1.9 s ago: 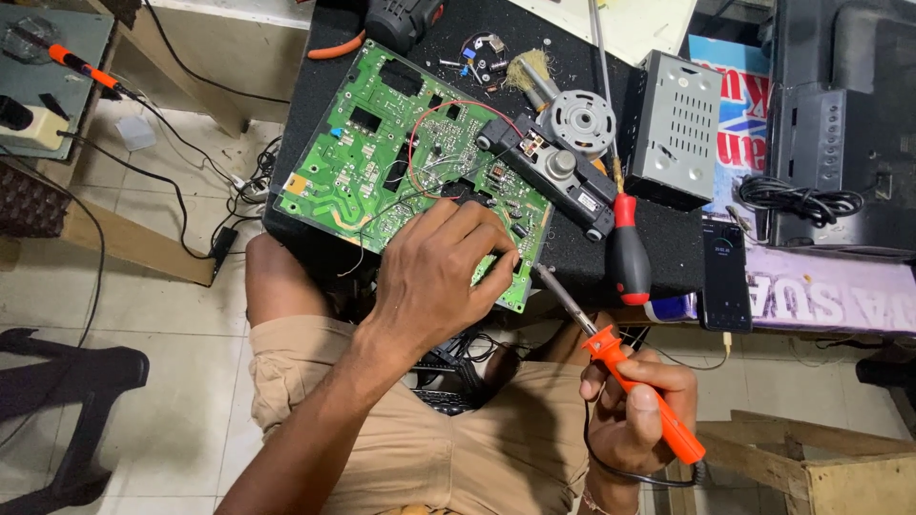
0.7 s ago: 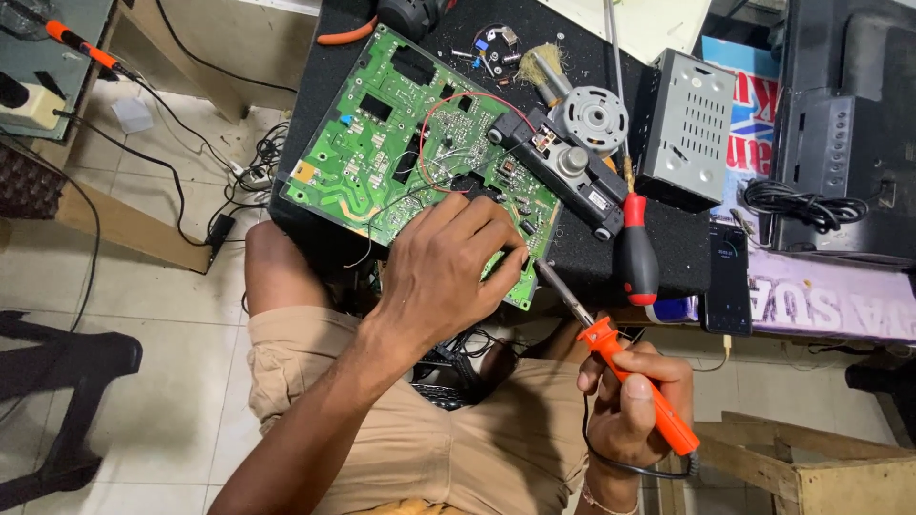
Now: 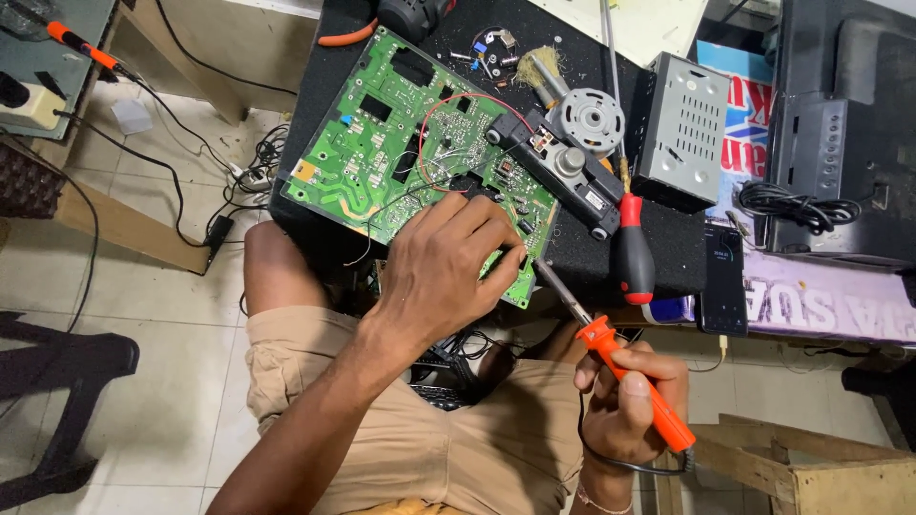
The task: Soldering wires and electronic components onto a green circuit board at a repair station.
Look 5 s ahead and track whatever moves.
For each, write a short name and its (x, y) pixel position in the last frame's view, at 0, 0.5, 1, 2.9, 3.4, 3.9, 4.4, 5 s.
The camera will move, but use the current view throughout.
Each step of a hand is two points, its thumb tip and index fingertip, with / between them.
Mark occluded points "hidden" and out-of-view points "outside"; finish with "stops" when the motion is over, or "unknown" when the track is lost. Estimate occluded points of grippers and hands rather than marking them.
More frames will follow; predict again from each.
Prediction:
orange soldering iron with thick tip: (605, 346) (606, 347) (611, 344) hidden outside (849, 29) outside (681, 6)
left hand: (516, 240)/(507, 248) (517, 240)/(508, 247) (518, 240)/(508, 246) (535, 238)/(549, 237) (348, 289)/(347, 275) (321, 294)/(253, 268) (329, 277)/(242, 238) (316, 265)/(241, 239)

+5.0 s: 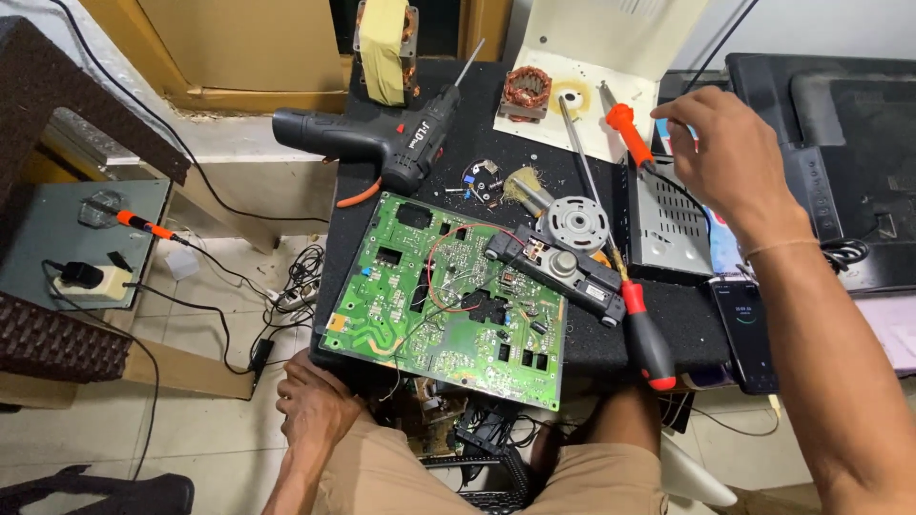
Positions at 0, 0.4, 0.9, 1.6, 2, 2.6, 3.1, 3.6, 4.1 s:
right hand: (674, 128)/(658, 115) (652, 248)/(646, 242) (559, 363)/(557, 345) (543, 357)/(546, 346) (543, 357)/(548, 349) (544, 357)/(550, 350) (548, 360)/(551, 351) (552, 360)/(556, 355) (562, 371)/(562, 359)

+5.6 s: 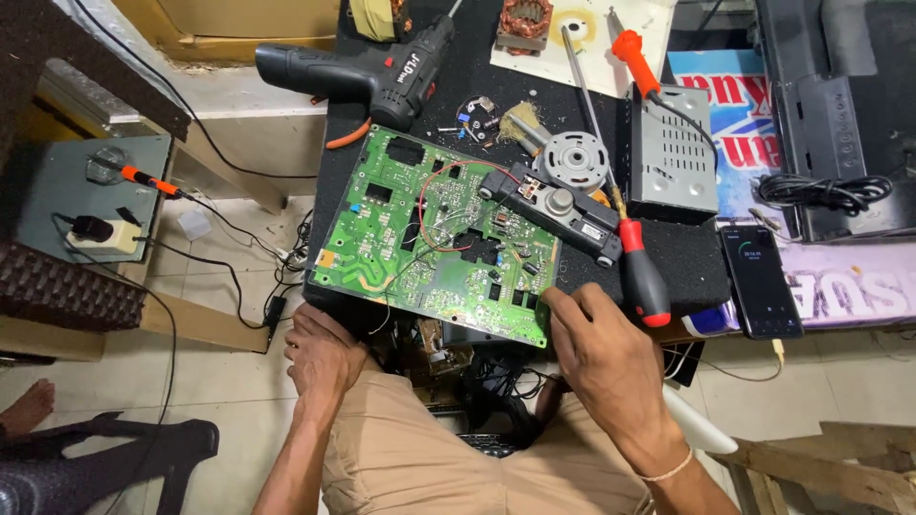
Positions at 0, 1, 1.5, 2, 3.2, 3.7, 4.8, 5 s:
left hand: (365, 339)/(293, 316) (366, 342)/(292, 317) (386, 358)/(324, 322) (415, 398)/(378, 366) (487, 414)/(465, 414) (488, 402)/(466, 419) (489, 400)/(465, 413) (490, 410)/(471, 409)
right hand: (556, 312)/(548, 296) (509, 398)/(510, 376) (484, 433)/(494, 432) (484, 428)/(489, 430) (565, 311)/(571, 274) (541, 227)/(558, 186) (525, 221)/(548, 210) (526, 218)/(549, 208)

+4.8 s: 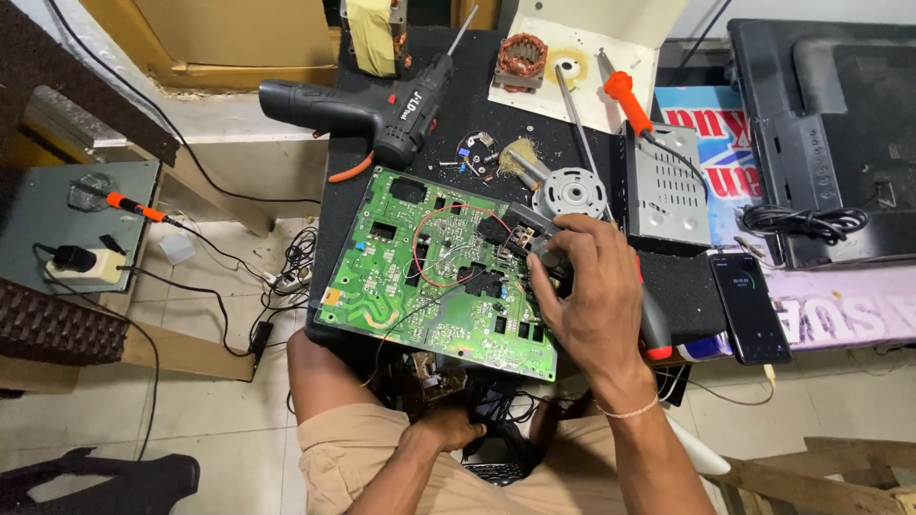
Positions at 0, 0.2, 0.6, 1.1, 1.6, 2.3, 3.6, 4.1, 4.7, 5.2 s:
left hand: (489, 427)/(464, 441) (491, 437)/(470, 436) (545, 483)/(535, 468) (513, 252)/(513, 239) (511, 230)/(509, 230) (513, 229)/(503, 234) (514, 225)/(510, 230) (517, 241)/(521, 234) (515, 241)/(509, 238) (516, 239)/(512, 240)

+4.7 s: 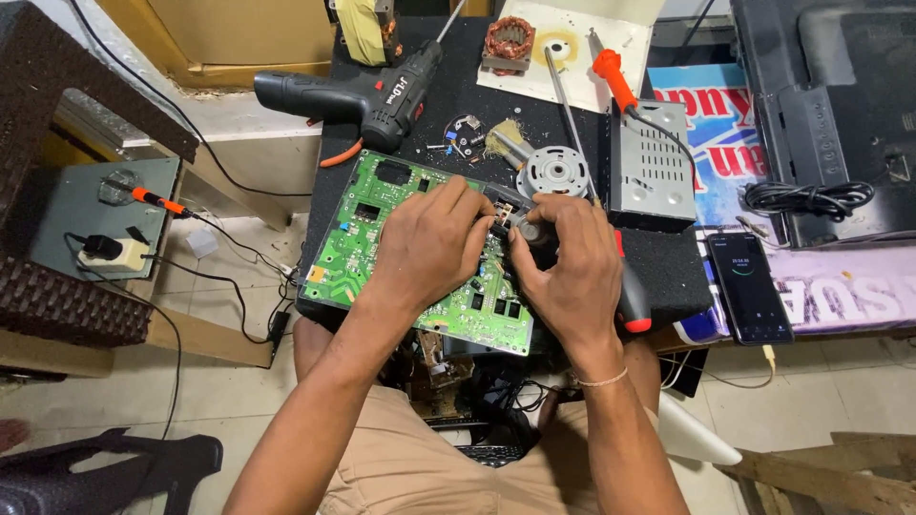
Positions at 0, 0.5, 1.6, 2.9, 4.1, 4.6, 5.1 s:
black rectangular speaker: (527, 227) (529, 228) (531, 228) (533, 229) (539, 214) stops
left hand: (489, 216)/(483, 214) (489, 215)/(485, 215) (502, 224)/(488, 209) (498, 222)/(485, 197) (422, 250)/(411, 240) (419, 247)/(418, 242) (417, 242)/(424, 232)
right hand: (517, 228)/(533, 220) (518, 227)/(534, 221) (516, 230)/(542, 212) (518, 229)/(540, 208) (526, 218)/(554, 193) stops

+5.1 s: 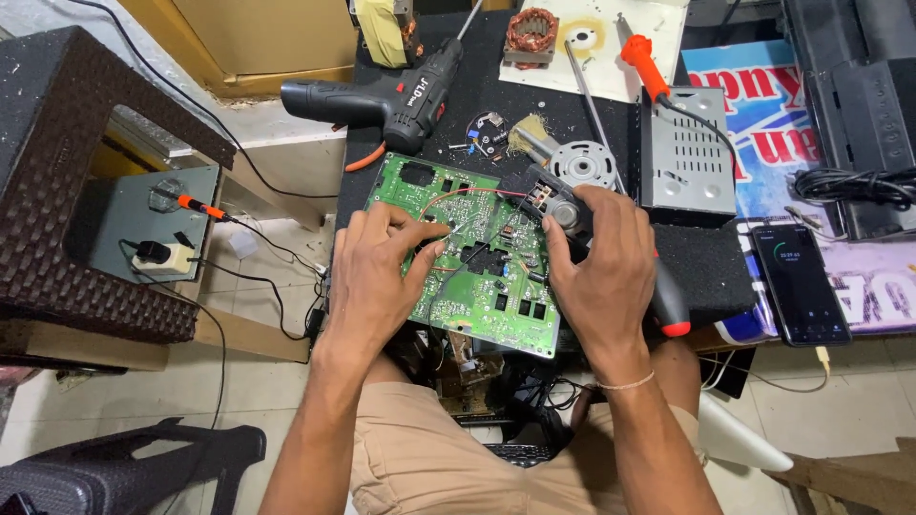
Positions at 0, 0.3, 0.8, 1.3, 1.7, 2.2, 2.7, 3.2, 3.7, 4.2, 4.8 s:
left hand: (439, 244)/(446, 234) (443, 244)/(445, 237) (450, 254)/(444, 239) (448, 251)/(442, 239) (448, 251)/(440, 243) (448, 253)/(456, 250) (447, 253)/(454, 251) (446, 251)/(448, 252) (444, 245)/(445, 246) (444, 235)/(450, 224) (493, 152)/(507, 107)

